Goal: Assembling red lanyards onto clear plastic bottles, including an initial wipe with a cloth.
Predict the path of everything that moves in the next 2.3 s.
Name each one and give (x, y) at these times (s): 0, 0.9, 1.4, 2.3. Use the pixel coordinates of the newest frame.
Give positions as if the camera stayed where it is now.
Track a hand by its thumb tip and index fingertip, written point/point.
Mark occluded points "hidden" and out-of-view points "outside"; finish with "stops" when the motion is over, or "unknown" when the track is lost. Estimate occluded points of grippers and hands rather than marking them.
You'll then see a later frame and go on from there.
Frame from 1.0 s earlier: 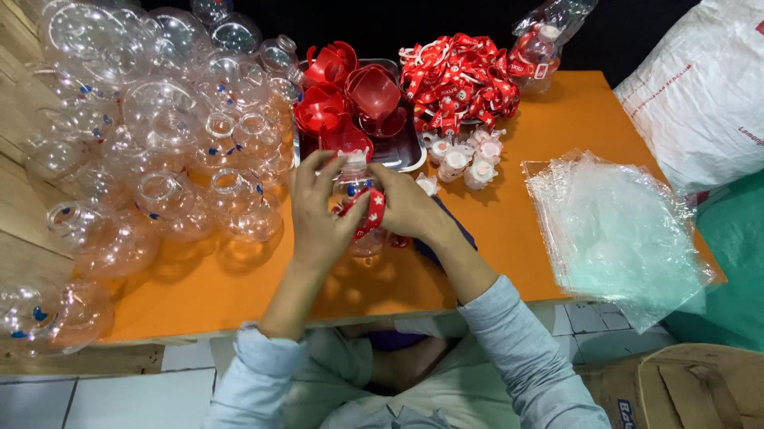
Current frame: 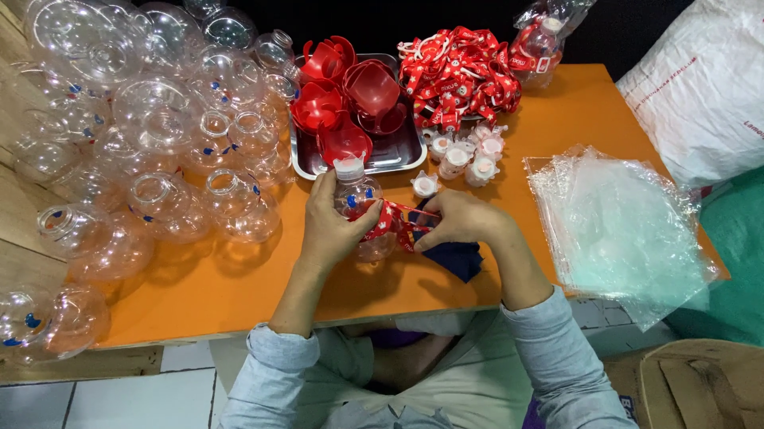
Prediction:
red patterned lanyard: (395, 222) (395, 214) (380, 201) (385, 200)
right hand: (420, 251)/(425, 233) (402, 204)/(402, 190) (371, 242)/(366, 218) (372, 223)/(380, 197)

